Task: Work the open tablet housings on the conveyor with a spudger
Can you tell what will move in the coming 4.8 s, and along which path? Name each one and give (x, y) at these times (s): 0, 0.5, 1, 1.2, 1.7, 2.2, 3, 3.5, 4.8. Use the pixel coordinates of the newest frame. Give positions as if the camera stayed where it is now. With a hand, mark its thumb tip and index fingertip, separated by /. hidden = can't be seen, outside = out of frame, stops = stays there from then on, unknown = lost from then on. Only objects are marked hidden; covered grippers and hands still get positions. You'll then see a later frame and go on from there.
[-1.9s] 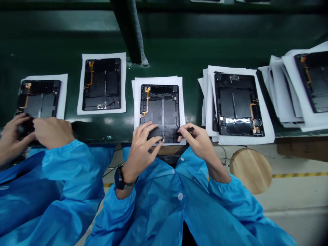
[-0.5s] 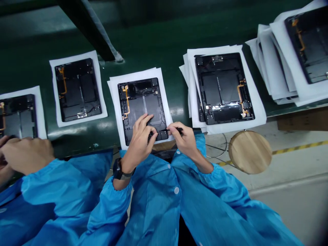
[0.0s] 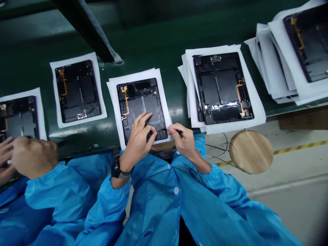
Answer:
black spudger: (177, 131) (177, 131) (175, 135) (173, 136) (172, 130) (169, 129) (165, 132) (166, 133) (170, 126)
left hand: (154, 132)/(155, 135) (150, 135)/(153, 137) (147, 140)/(153, 139) (146, 141)/(153, 139) (146, 141)/(153, 138) (148, 139)/(153, 139) (148, 144)/(153, 141) stops
right hand: (170, 129)/(166, 132) (171, 128)/(167, 132) (169, 132)/(164, 135) (167, 135)/(163, 137) (166, 127)/(163, 133) (163, 125)/(162, 132) (158, 130)/(157, 136) (160, 131)/(158, 136) (163, 124)/(162, 130)

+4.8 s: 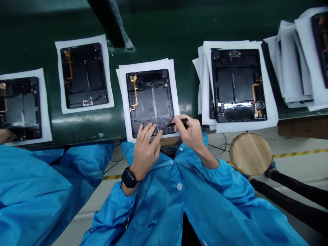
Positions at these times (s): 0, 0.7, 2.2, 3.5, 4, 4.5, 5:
black spudger: (182, 121) (177, 123) (176, 123) (175, 123) (173, 122) stops
right hand: (175, 118)/(172, 124) (170, 120)/(168, 128) (169, 120)/(168, 128) (166, 124)/(165, 126) stops

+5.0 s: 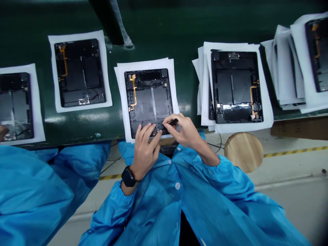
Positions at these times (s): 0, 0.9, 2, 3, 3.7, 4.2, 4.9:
black spudger: (171, 123) (188, 121) (184, 126) (181, 126) (176, 123) stops
left hand: (155, 142)/(164, 132) (158, 134)/(163, 129) (172, 126)/(174, 102) (174, 127)/(176, 106) stops
right hand: (165, 124)/(164, 126) (179, 119)/(179, 118) (174, 126)/(175, 127) (170, 124)/(171, 127) (166, 124)/(167, 127) stops

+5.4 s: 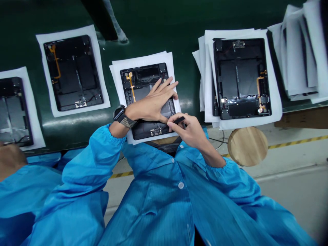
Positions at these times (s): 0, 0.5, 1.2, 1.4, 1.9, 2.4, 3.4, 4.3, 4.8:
black spudger: (177, 121) (177, 121) (179, 119) (180, 117) (180, 117) (183, 114) (186, 116) stops
right hand: (167, 123)/(169, 125) (168, 123)/(168, 126) (170, 120)/(170, 123) (170, 120)/(170, 123) (171, 120)/(171, 122) (173, 118)/(174, 119) (178, 118)/(177, 119) stops

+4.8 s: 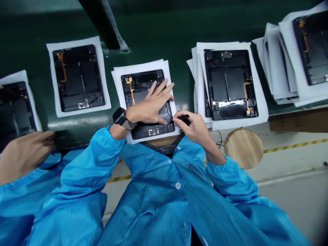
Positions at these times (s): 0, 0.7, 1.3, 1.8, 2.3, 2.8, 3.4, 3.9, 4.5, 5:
black spudger: (182, 118) (171, 122) (172, 122) (171, 124) (178, 123) (175, 123) (174, 124) (174, 122) (176, 124) (177, 118)
left hand: (169, 124)/(174, 104) (156, 142)/(163, 133) (156, 142)/(164, 132) stops
right hand: (174, 119)/(174, 121) (163, 125)/(163, 127) (163, 125)/(164, 127) (163, 127)/(163, 128) (167, 126)/(167, 127) (166, 125)/(166, 126) (165, 125)/(165, 128) (164, 125)/(165, 128) (165, 126)/(165, 129) (168, 121)/(168, 123)

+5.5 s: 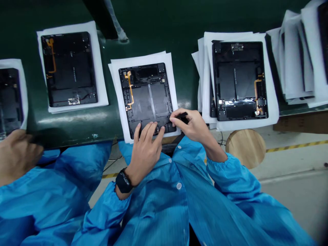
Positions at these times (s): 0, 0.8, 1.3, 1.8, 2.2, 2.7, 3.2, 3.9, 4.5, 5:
black spudger: (180, 116) (185, 113) (188, 114) (190, 117) (181, 119) (183, 121) (174, 126) (160, 130) (145, 131) (143, 130)
left hand: (158, 140)/(167, 127) (168, 142)/(172, 134) unknown
right hand: (170, 118)/(171, 121) (175, 114)/(178, 115) (178, 112)/(180, 113) (179, 116)/(181, 116) (171, 118)/(172, 120) (173, 120)/(174, 122) (163, 127)/(164, 129) (150, 132)/(150, 134) (136, 132)/(136, 135) (134, 131)/(135, 134)

